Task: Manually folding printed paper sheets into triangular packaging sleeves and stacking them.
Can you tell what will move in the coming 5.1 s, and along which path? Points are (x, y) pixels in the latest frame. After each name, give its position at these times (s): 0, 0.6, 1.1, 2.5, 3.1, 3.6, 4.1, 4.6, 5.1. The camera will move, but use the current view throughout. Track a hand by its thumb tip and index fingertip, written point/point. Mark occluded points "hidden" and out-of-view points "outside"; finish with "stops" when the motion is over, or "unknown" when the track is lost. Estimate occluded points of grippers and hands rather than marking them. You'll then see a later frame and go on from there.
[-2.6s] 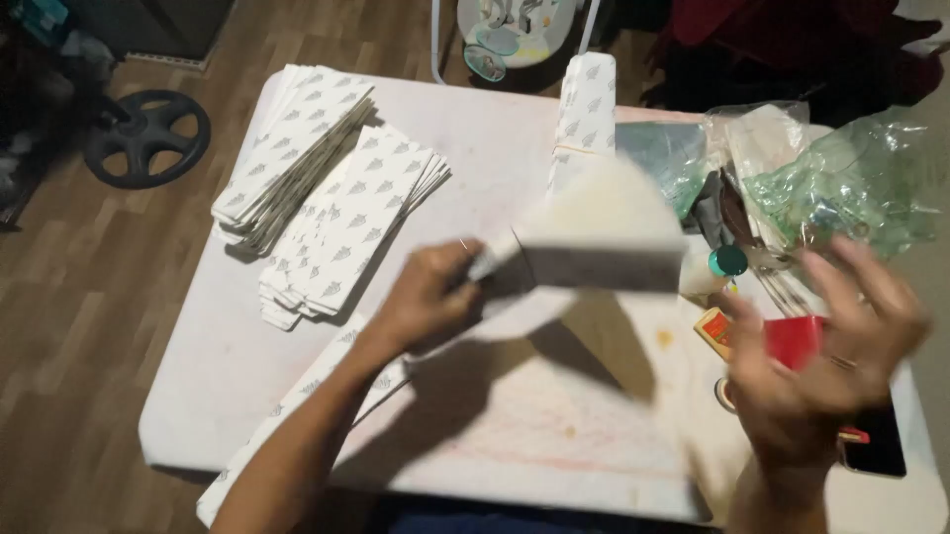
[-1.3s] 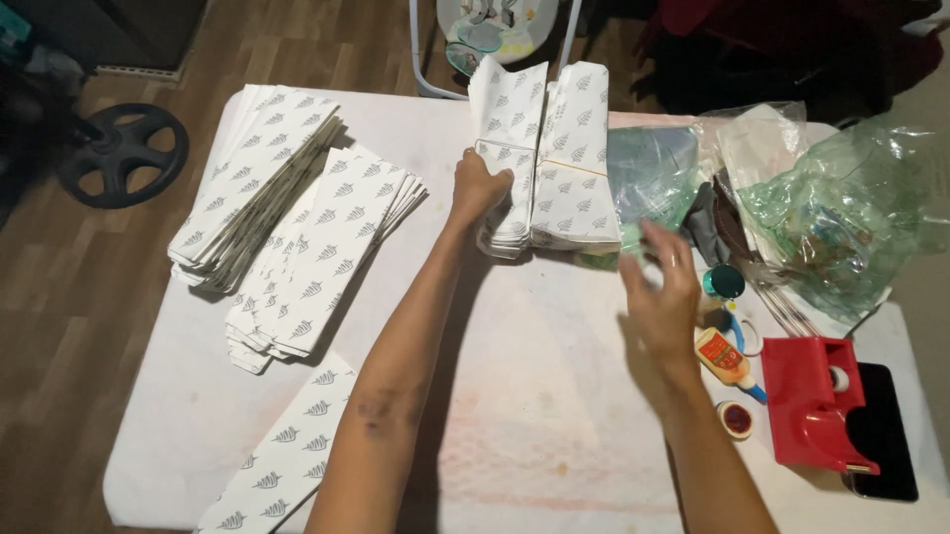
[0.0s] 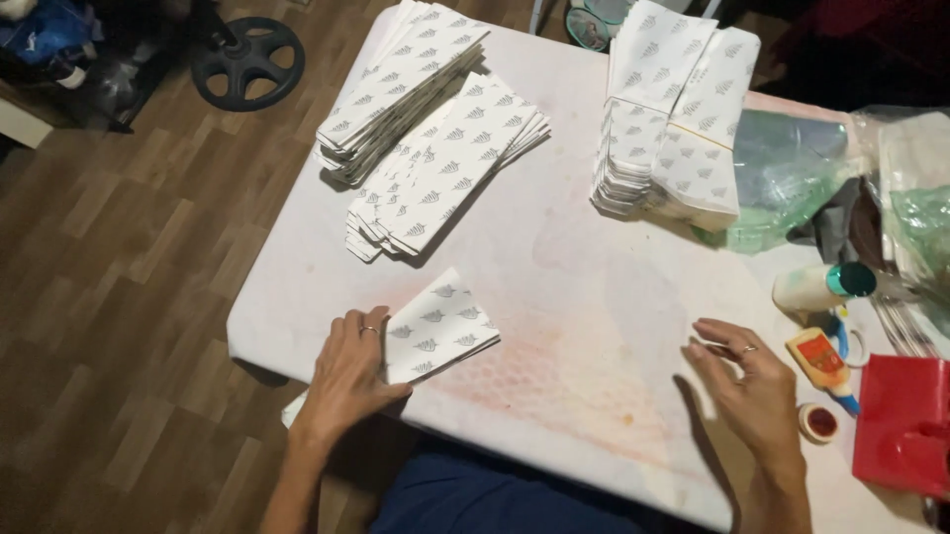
bunch of leaf-print paper sleeves: (408, 341) (564, 373) (572, 384) (551, 386) (469, 360) (541, 381) (514, 377) (487, 373) (546, 390)
left hand: (406, 391)/(386, 312) (537, 408)/(557, 337) (544, 419)/(570, 335) (526, 421)/(547, 344) (443, 404)/(449, 326) (525, 423)/(538, 340) (480, 412)/(488, 332) (468, 411)/(471, 333) (521, 427)/(538, 351)
right hand: (691, 350)/(696, 329) (661, 374)/(659, 363) (669, 395)/(670, 383) (655, 385)/(655, 379) (702, 357)/(703, 359) (642, 386)/(636, 370) (685, 398)/(683, 364) (695, 370)/(694, 371) (650, 388)/(648, 373)

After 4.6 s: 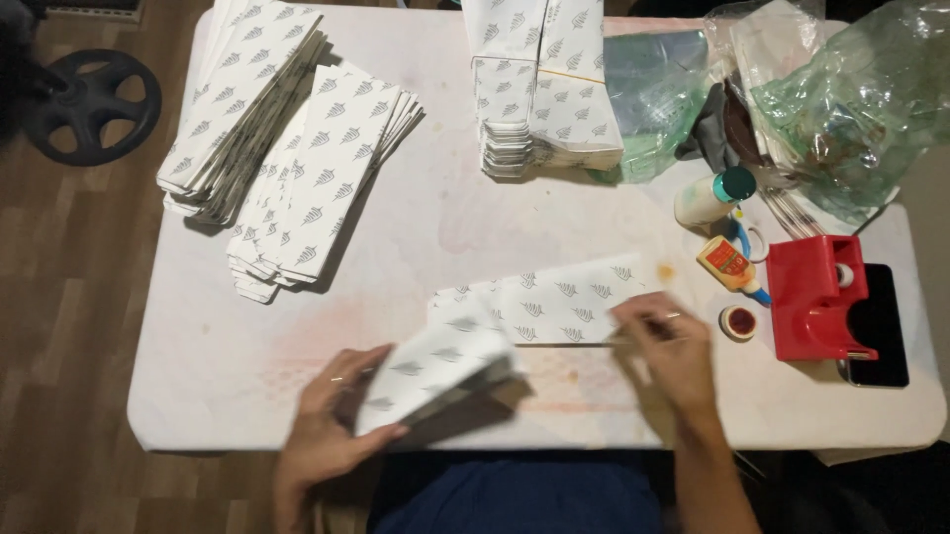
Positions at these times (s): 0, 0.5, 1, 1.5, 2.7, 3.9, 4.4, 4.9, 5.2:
bunch of leaf-print paper sleeves: (423, 378) (488, 375) (370, 375) (489, 370) (550, 303) hidden hidden hidden hidden
bunch of leaf-print paper sleeves: hidden hidden hidden hidden hidden (325, 150) (510, 309) (536, 344) (487, 349)
left hand: (408, 427)/(389, 347) (465, 426)/(459, 346) (348, 431)/(328, 351) (470, 421)/(463, 337) (559, 370)/(540, 262) (356, 197)/(297, 149) (459, 359)/(456, 266) (477, 398)/(490, 305) (433, 402)/(433, 317)
right hand: (617, 315)/(616, 317) (585, 342)/(580, 328) (666, 295)/(658, 289) (576, 348)/(574, 332) (657, 293)/(662, 281) (542, 347)/(538, 282) (631, 263)/(612, 240) (611, 318)/(610, 303) (630, 306)/(632, 298)

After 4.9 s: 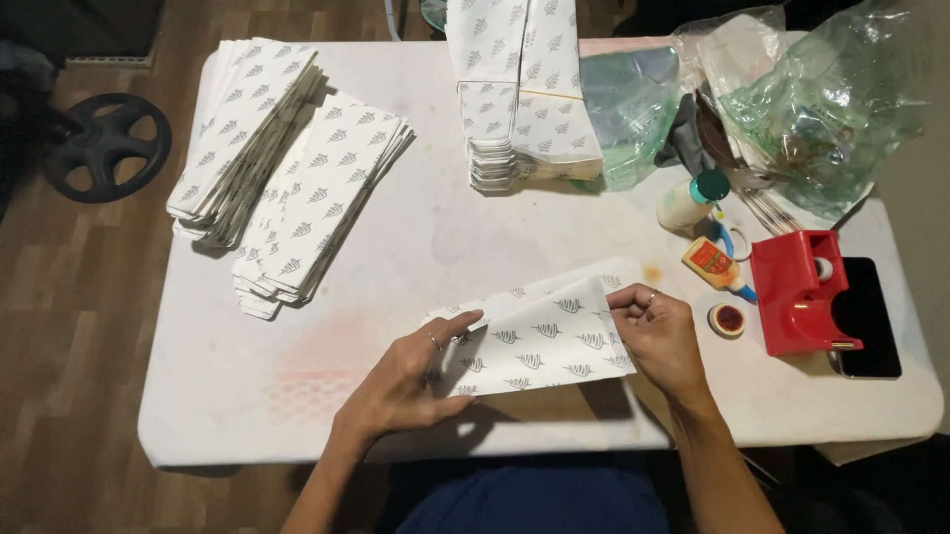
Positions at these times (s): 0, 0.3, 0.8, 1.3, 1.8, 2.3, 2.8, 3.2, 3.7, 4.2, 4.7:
bunch of leaf-print paper sleeves: (527, 346) (480, 353) (403, 371) (485, 371) (358, 384) (469, 381) (451, 384) (359, 385) (486, 384) (311, 392) (476, 384)
loose stack of leaf-print paper sleeves: (534, 285) (534, 285) (549, 314) (536, 300) (536, 300) (536, 300) (536, 300) (539, 313) (537, 301) (538, 315) (535, 302)
left hand: (471, 399)/(479, 308) (428, 405)/(425, 322) (360, 431)/(338, 343) (444, 432)/(432, 337) (323, 443)/(299, 355) (428, 439)/(418, 345) (410, 439)/(400, 347) (320, 457)/(290, 367) (439, 443)/(428, 347) (277, 468)/(237, 379) (430, 444)/(416, 351)
right hand: (600, 319)/(599, 304) (617, 306)/(619, 298) (644, 281)/(636, 274) (574, 343)/(568, 336) (627, 319)/(626, 304) (551, 362)/(547, 343) (594, 339)/(596, 321) (650, 295)/(643, 289) (568, 347)/(564, 341) (644, 305)/(636, 299) (554, 353)/(548, 346)

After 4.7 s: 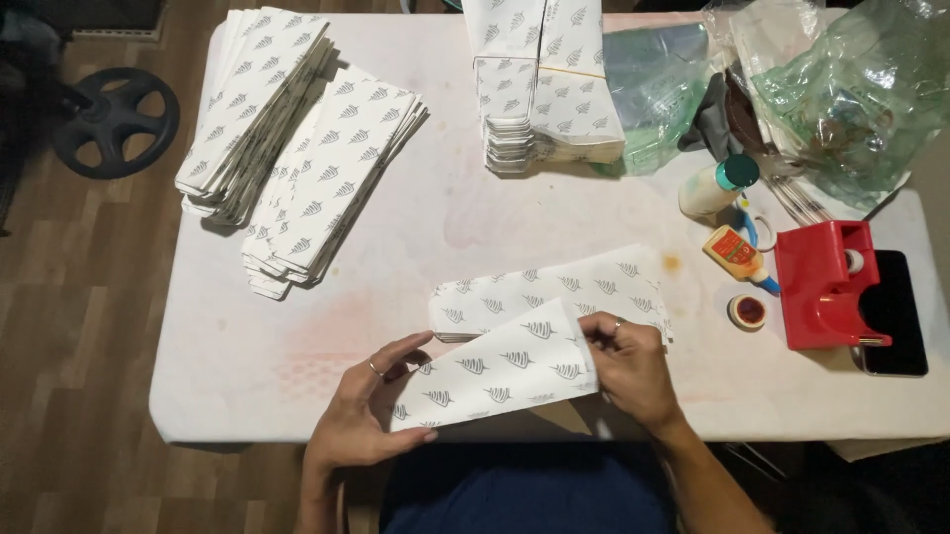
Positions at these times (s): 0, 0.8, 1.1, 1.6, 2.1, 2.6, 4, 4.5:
bunch of leaf-print paper sleeves: (487, 371) (348, 377) (478, 377) (398, 383) (448, 381) (457, 381) hidden hidden
loose stack of leaf-print paper sleeves: (549, 289) (553, 305) (546, 289) (546, 289) (546, 289) (546, 289) (559, 305) (524, 310)
left hand: (439, 430)/(426, 336) (303, 453)/(269, 367) (431, 437)/(420, 343) (359, 443)/(340, 357) (395, 441)/(382, 350) (408, 438)/(396, 349) (505, 352)/(529, 257) (542, 349)/(534, 266)
right hand: (567, 342)/(560, 335) (683, 281)/(671, 270) (560, 350)/(557, 341) (640, 302)/(644, 289) (560, 348)/(558, 326) (606, 325)/(609, 308) (597, 360)/(564, 264) (564, 348)/(553, 265)

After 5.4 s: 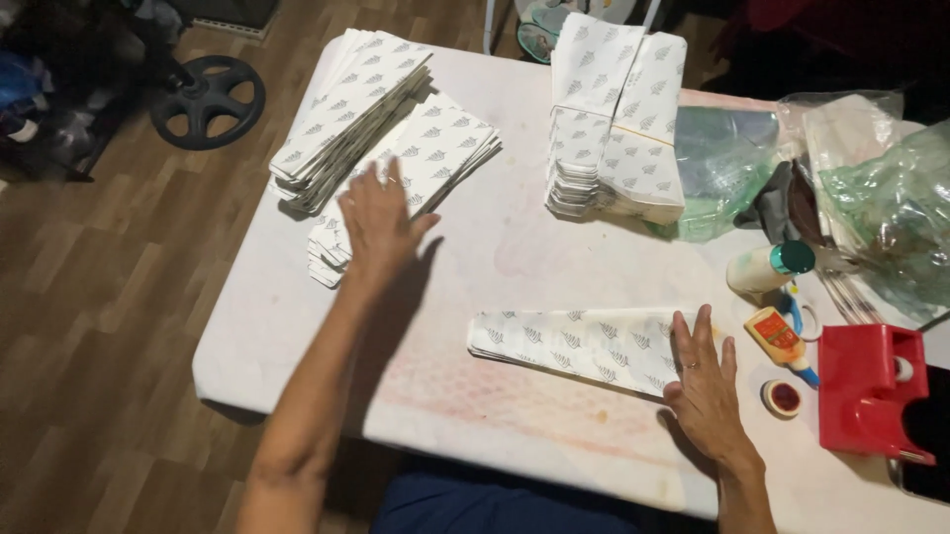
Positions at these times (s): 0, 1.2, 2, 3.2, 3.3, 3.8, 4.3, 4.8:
bunch of leaf-print paper sleeves: (413, 171) (552, 367) (463, 372) (499, 398) (516, 401) (436, 395) (499, 404) (503, 403)
left hand: (437, 219)/(396, 162) (483, 422)/(495, 325) (392, 437)/(392, 343) (428, 451)/(439, 357) (450, 451)/(463, 357) (372, 451)/(378, 359) (422, 454)/(433, 359) (434, 453)/(446, 361)
right hand: (665, 386)/(677, 313) (643, 361)/(644, 349) (684, 361)/(678, 350) (618, 390)/(618, 371) (605, 399)/(606, 383) (667, 376)/(671, 362) (601, 397)/(601, 380) (625, 387)/(629, 384)

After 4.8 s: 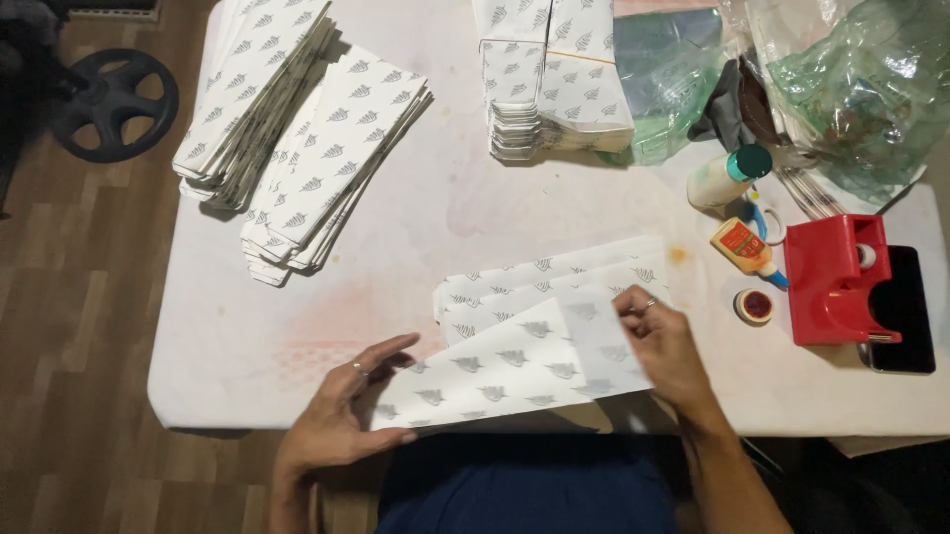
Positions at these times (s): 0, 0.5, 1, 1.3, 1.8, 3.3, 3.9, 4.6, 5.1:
bunch of leaf-print paper sleeves: (475, 371) (377, 371) (338, 353) (351, 350) (458, 351) (502, 361) (298, 385) (494, 373) (289, 383)
left hand: (412, 436)/(408, 341) (325, 450)/(304, 356) (301, 428)/(269, 339) (303, 435)/(269, 341) (399, 419)/(390, 332) (435, 426)/(428, 332) (261, 470)/(222, 381) (429, 441)/(420, 344) (251, 473)/(207, 380)
right hand: (596, 330)/(600, 325) (646, 297)/(644, 293) (627, 324)/(611, 289) (606, 312)/(605, 303) (556, 309)/(553, 302) (585, 335)/(586, 321) (672, 293)/(669, 282) (586, 345)/(583, 327) (675, 290)/(669, 286)

